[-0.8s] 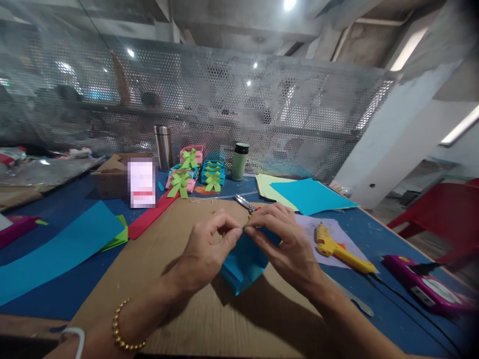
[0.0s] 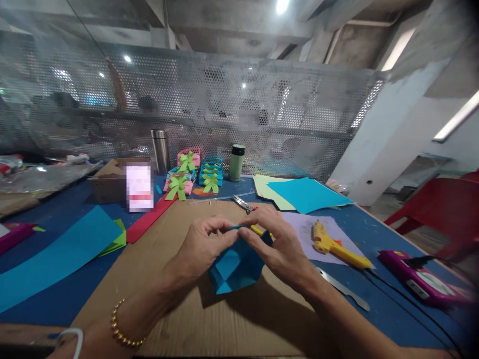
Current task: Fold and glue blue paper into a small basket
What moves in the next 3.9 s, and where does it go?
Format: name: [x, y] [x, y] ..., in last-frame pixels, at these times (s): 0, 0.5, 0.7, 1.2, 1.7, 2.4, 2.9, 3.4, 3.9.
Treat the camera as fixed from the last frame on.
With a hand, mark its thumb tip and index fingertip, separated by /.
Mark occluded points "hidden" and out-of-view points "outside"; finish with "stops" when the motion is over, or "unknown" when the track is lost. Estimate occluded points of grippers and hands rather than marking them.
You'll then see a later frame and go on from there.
folded blue paper basket: [238, 263] [237, 257] [232, 253] [232, 254] [241, 255] [244, 252] [243, 252] stops
yellow hot glue gun: [335, 248] [335, 248] [335, 248] [331, 247] [325, 239] [317, 221] [306, 228] [297, 232] [296, 245]
left hand: [242, 232]/[241, 239] [239, 228]/[237, 227] [237, 226]/[234, 224] [238, 233]/[235, 230] [243, 238]/[245, 240] [244, 235]/[247, 238] [245, 236]/[248, 237] stops
right hand: [244, 227]/[245, 231] [286, 204]/[275, 205] [329, 204]/[321, 205] [348, 241]/[341, 242] [332, 248]/[334, 251] [326, 233]/[304, 240] [314, 239]/[299, 249] [312, 247]/[293, 249] [307, 263]/[286, 243]

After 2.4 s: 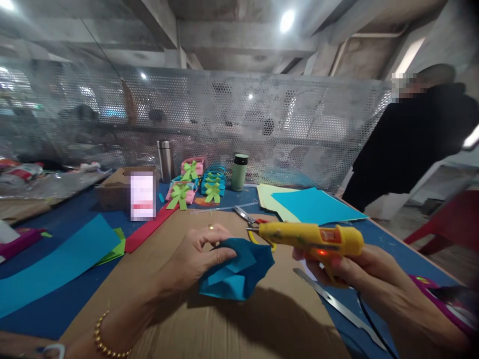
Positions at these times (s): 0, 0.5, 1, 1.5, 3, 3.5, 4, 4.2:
yellow hot glue gun: [314, 240] [304, 246] [294, 251] [292, 265] hidden hidden [289, 271] [289, 271]
left hand: [238, 251]/[242, 254] [239, 252]/[244, 253] [236, 250]/[244, 250] [237, 249]/[244, 249] [232, 251]/[248, 248] [229, 247]/[246, 245] [224, 244]/[230, 241] [225, 243]/[227, 240]
right hand: [324, 254]/[302, 260] [313, 260]/[298, 269] [309, 269]/[290, 269] [304, 287]/[281, 263] unknown

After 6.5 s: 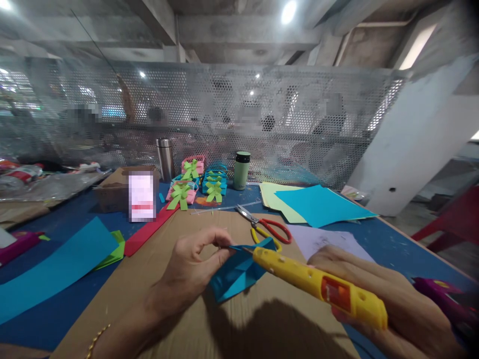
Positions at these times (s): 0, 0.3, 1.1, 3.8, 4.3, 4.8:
yellow hot glue gun: [320, 285] [314, 285] [311, 285] hidden [338, 258] [340, 248]
left hand: [229, 249]/[231, 248] [229, 251]/[234, 252] [231, 251]/[234, 252] [233, 246]/[231, 245] [232, 237]/[223, 236] unknown
right hand: [341, 317]/[307, 277] [337, 317]/[304, 285] [328, 310]/[299, 273] unknown

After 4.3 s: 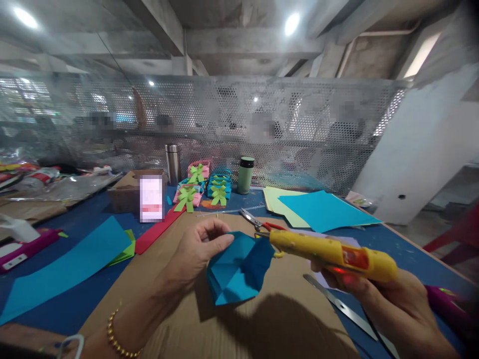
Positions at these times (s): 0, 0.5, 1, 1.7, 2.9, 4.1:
folded blue paper basket: [239, 267] [239, 277] [239, 286] [241, 274] [230, 288] [223, 267]
yellow hot glue gun: [335, 256] [337, 248] [312, 224] [332, 247] [333, 274] [342, 280]
right hand: [340, 275]/[323, 265] [320, 262]/[307, 249] [288, 235]/[288, 236] [318, 256]/[330, 256] [343, 284]/[338, 265] [253, 247]/[246, 254]

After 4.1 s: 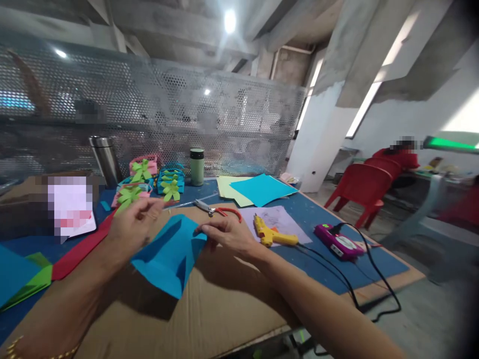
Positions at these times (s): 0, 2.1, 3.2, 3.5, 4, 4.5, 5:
folded blue paper basket: [171, 254] [174, 241] [193, 221] [188, 218] [187, 220] stops
right hand: [198, 228]/[195, 237] [187, 243]/[195, 247] [198, 231]/[199, 237] [195, 232]/[195, 235] [194, 230]/[197, 233] [193, 230]/[196, 231] [205, 230]/[197, 226]

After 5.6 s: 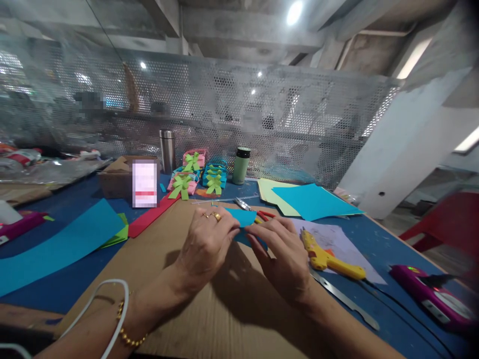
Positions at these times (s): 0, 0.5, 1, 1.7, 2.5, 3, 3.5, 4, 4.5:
folded blue paper basket: [242, 223] [243, 228] [243, 229] [251, 234] [249, 261] [238, 252] [237, 250] [235, 237] [242, 240]
yellow hot glue gun: [326, 258] [326, 258] [326, 258] [326, 258] [326, 258] [317, 255] [324, 252] [347, 195] [319, 226]
left hand: [237, 225]/[240, 229] [235, 226]/[241, 231] [239, 229]/[244, 232] [240, 231]/[246, 231] [243, 241]/[243, 240] [232, 226]/[228, 221] [231, 225]/[230, 221] [226, 218]/[229, 215] [230, 218]/[236, 217]
right hand: [254, 236]/[245, 232] [252, 238]/[246, 235] [250, 236]/[247, 237] [254, 240]/[251, 221] [254, 242]/[253, 244] [334, 258]/[324, 246] [338, 260]/[329, 252] [372, 213]/[330, 211] [332, 240]/[296, 233]

